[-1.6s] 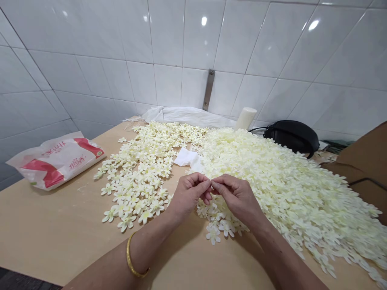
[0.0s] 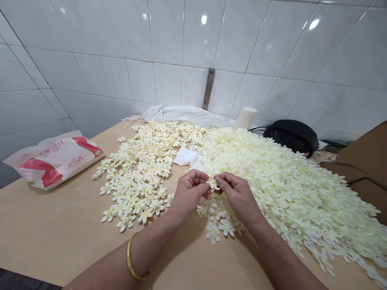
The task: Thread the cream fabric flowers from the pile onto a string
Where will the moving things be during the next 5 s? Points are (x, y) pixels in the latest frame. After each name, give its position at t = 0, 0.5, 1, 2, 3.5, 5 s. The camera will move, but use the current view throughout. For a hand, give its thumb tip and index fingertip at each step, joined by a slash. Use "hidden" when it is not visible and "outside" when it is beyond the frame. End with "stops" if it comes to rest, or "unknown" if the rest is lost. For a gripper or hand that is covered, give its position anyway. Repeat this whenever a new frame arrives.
cream fabric flower: (212, 184) (212, 182) (208, 182) (210, 181) (146, 199) hidden
left hand: (214, 185)/(210, 181) (217, 185)/(213, 185) (210, 179)/(205, 181) (210, 175)/(207, 179) (157, 198)/(157, 199) (226, 171)/(224, 156)
right hand: (215, 178)/(213, 187) (213, 178)/(221, 190) (215, 181)/(215, 188) (216, 182)/(211, 189) (223, 180)/(220, 181) (229, 164)/(226, 173)

